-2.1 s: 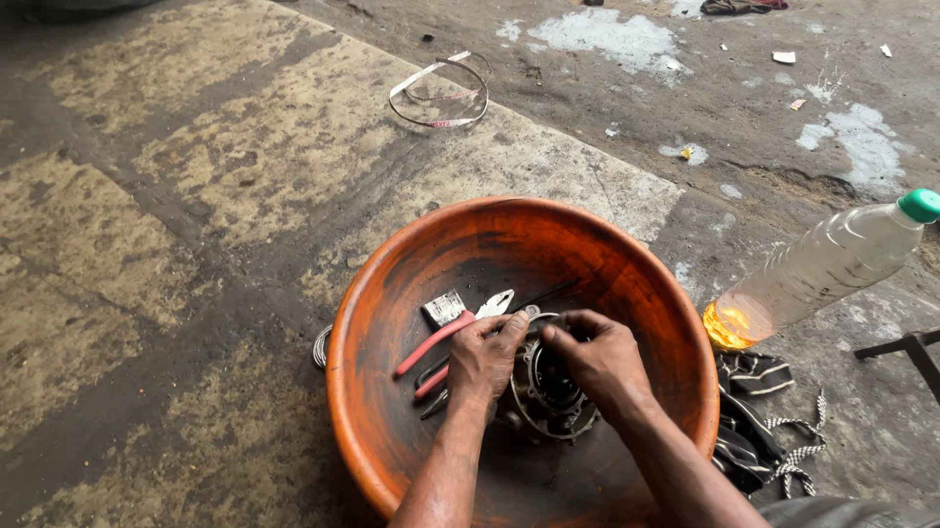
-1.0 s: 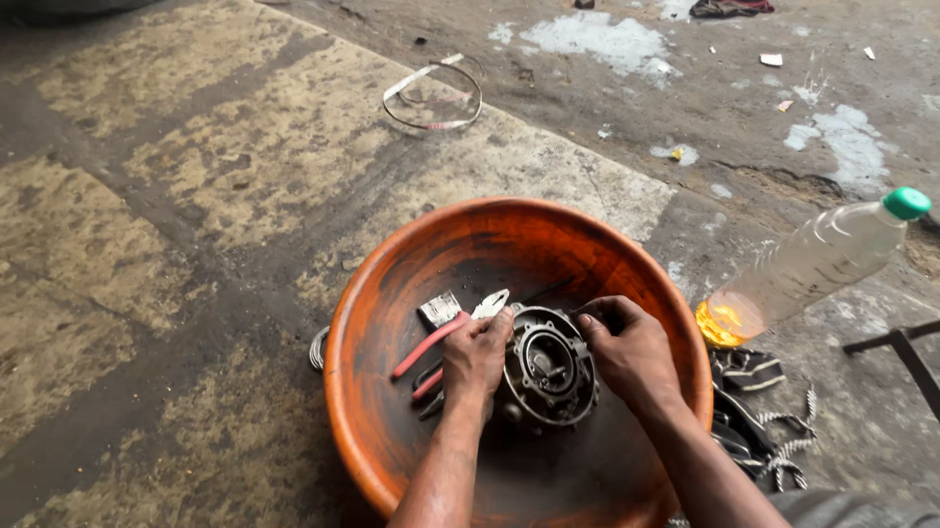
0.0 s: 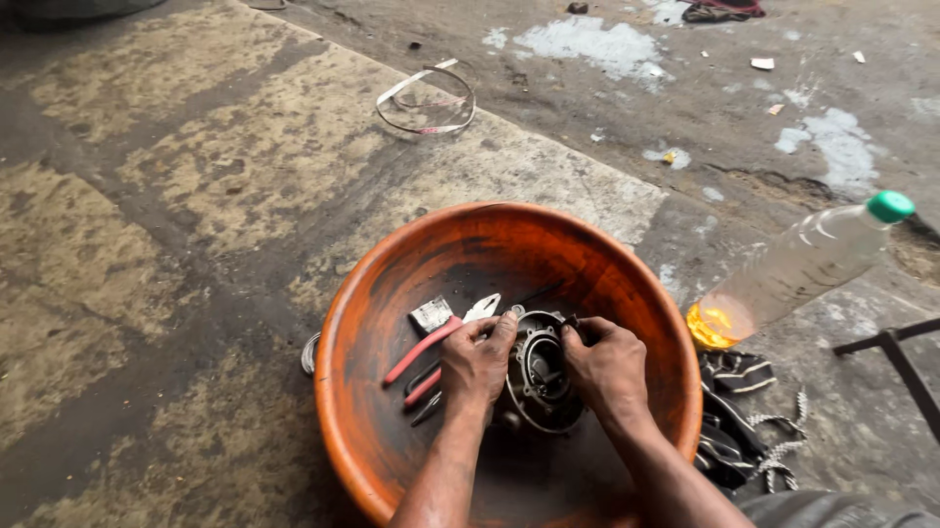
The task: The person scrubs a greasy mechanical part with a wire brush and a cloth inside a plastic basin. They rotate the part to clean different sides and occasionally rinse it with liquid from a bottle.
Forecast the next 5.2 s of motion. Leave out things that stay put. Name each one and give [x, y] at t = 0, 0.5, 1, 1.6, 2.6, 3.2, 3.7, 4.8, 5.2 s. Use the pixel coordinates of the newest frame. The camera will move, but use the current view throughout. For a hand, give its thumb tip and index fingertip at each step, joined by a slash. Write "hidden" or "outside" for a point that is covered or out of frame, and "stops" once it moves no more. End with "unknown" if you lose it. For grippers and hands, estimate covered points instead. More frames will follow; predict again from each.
round greasy metal housing: [543, 373] [535, 365] [539, 373] [531, 367] [533, 365] [533, 364] [532, 366] [523, 362] [524, 366]
left hand: [512, 313]/[505, 324] [507, 311]/[502, 323] [504, 315]/[504, 331] [499, 312]/[501, 331] [499, 310]/[498, 326] [495, 310]/[494, 323] [496, 312]/[497, 327] [486, 310]/[488, 321] [482, 311]/[467, 322]
right hand: [566, 328]/[578, 326] [520, 357]/[516, 341] [566, 361]/[569, 347] [511, 368]/[531, 373] [502, 369]/[526, 374] [519, 397]/[549, 400] [508, 364]/[527, 370] [507, 390]/[529, 382] [537, 346]/[548, 347]

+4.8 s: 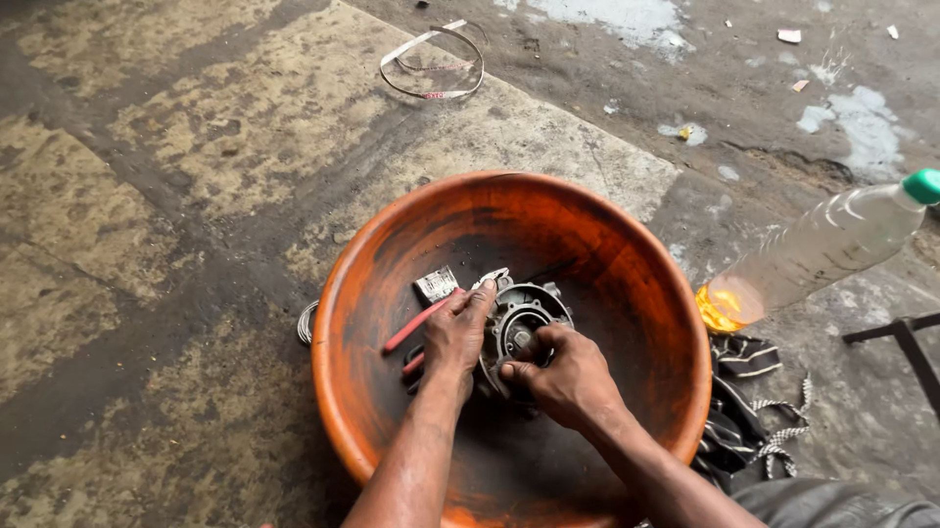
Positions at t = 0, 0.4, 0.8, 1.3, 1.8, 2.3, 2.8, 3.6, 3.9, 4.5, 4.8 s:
round greasy metal housing: [526, 342] [527, 346] [531, 344] [534, 344] [534, 348] [537, 346] [542, 353] stops
left hand: [490, 287]/[491, 300] [485, 288]/[470, 299] [494, 285]/[496, 301] [500, 288]/[499, 303] [504, 292]/[504, 304] [507, 290]/[505, 302] [504, 291]/[506, 310] stops
right hand: [508, 370]/[532, 362] [541, 326]/[553, 328] [501, 347]/[513, 328] [507, 358]/[524, 365] [513, 339]/[529, 345] [521, 347]/[539, 349] [545, 303]/[546, 295] [533, 316]/[537, 300] [537, 311]/[546, 290] [515, 331]/[528, 320] [524, 328]/[540, 323]

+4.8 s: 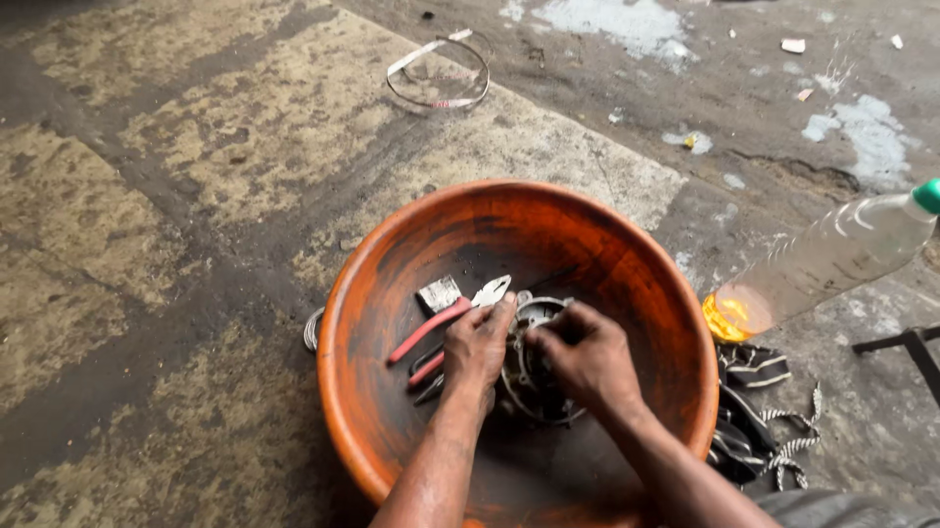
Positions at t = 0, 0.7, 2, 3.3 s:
right hand: [531, 333]/[546, 328] [534, 325]/[543, 314] [532, 319]/[543, 317] [541, 316]/[558, 320]

